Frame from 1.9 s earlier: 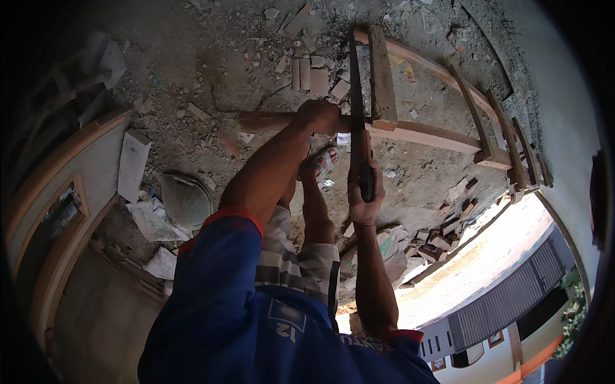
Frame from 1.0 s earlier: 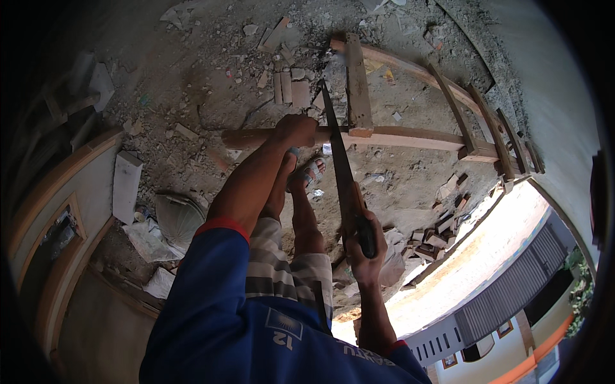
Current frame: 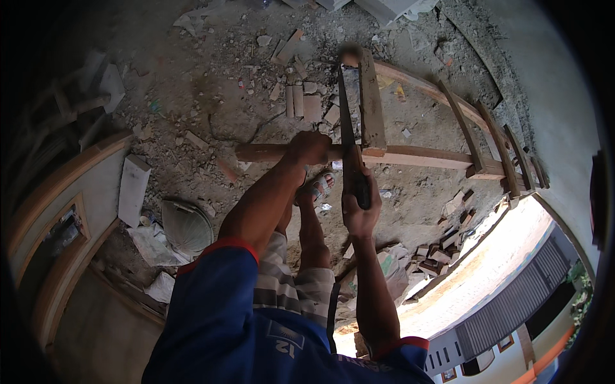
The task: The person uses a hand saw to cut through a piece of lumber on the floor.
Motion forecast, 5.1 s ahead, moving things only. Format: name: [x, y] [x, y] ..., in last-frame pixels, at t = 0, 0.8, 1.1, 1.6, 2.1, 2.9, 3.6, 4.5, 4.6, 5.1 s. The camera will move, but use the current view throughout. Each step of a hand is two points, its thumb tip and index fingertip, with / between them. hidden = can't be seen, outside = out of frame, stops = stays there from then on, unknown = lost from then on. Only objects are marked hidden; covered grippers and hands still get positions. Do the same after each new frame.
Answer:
hand saw with dark blade: [349, 142] [354, 227] [353, 146] [349, 192] [348, 217] [344, 146] [350, 181] [351, 217] [357, 243] [356, 229]
right hand: [351, 198]/[362, 172] [361, 293]/[372, 273] [354, 212]/[366, 189] [355, 261]/[365, 241] [354, 279]/[366, 260] [344, 205]/[356, 187] [367, 236]/[370, 221] [365, 277]/[367, 261] [369, 307]/[371, 290] [365, 299]/[368, 283]

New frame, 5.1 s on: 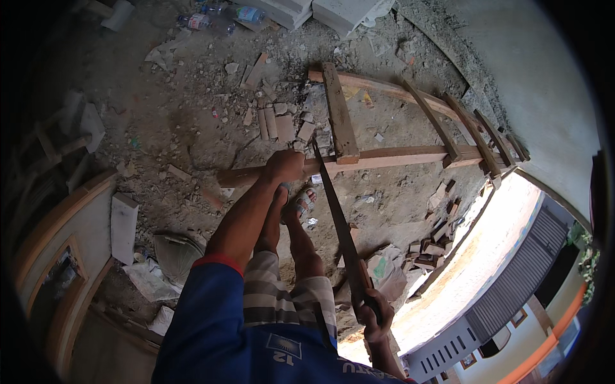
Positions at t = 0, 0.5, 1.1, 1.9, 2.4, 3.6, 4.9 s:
hand saw with dark blade: [345, 238] [335, 208] [338, 222] [337, 210] [345, 245] [345, 246] [336, 212]
right hand: [363, 302]/[364, 287] [351, 268]/[354, 252] [357, 283]/[360, 267] [356, 271]/[358, 255] [360, 301]/[363, 285] [366, 309]/[367, 293] [356, 275]/[359, 259]

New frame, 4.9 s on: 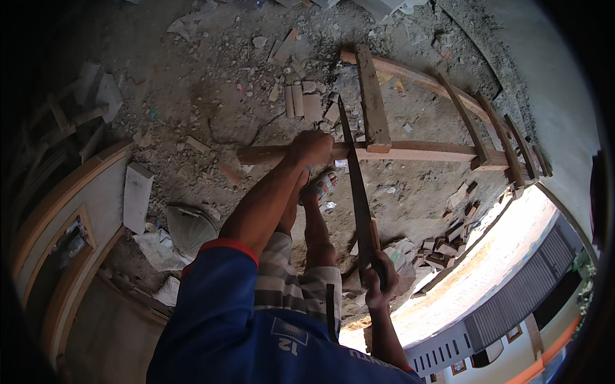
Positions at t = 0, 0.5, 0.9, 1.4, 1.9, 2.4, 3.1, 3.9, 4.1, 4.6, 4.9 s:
hand saw with dark blade: [360, 202] [363, 234] [360, 190] [352, 155] [354, 146] [357, 162] [364, 231] [352, 155] [362, 239] [365, 237] [359, 143]
right hand: [373, 270]/[378, 254] [375, 300]/[379, 282] [372, 255]/[377, 236] [362, 209]/[365, 190] [366, 203]/[370, 186] [366, 224]/[371, 208] [382, 295]/[387, 275] [361, 212]/[366, 195] [376, 297]/[380, 278] [376, 304]/[381, 286] [370, 197]/[373, 181]

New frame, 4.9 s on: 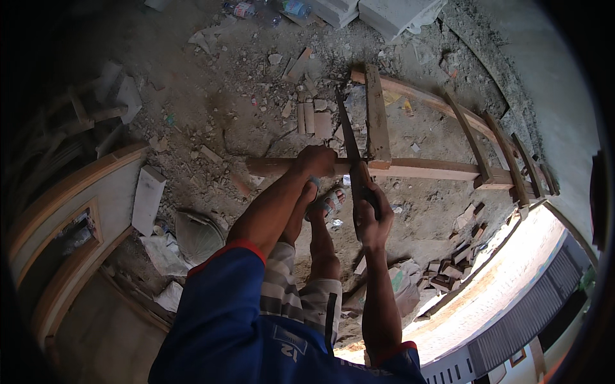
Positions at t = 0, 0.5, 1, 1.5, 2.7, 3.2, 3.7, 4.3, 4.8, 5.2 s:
hand saw with dark blade: [353, 156] [352, 172] [353, 221] [359, 243] [358, 245] [352, 196] [346, 161] [343, 173] [353, 173] [353, 238]
right hand: [363, 209]/[367, 193] [369, 241]/[374, 224] [366, 281]/[373, 264] [368, 313]/[375, 294] [368, 308]/[375, 291] [360, 261]/[367, 241] [355, 216]/[362, 198] [353, 237]/[360, 220] [356, 230]/[364, 214] [361, 301]/[370, 283]

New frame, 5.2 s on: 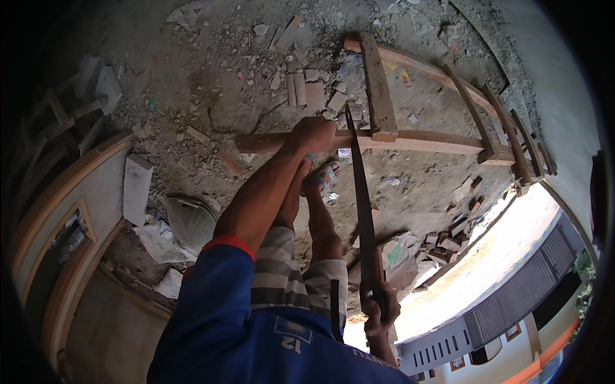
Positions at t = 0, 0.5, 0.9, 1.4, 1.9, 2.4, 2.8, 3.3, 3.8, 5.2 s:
hand saw with dark blade: [365, 221] [371, 236] [361, 178] [356, 145] [366, 148] [364, 173] [370, 231] [364, 194] [363, 161] [371, 223]
right hand: [374, 289]/[383, 269] [378, 311]/[387, 292] [370, 242]/[378, 222] [369, 210]/[377, 190] [369, 217]/[376, 199] [375, 245]/[384, 228] [376, 306]/[383, 288] [374, 269]/[380, 250] [369, 231]/[377, 210] [378, 295]/[386, 276]

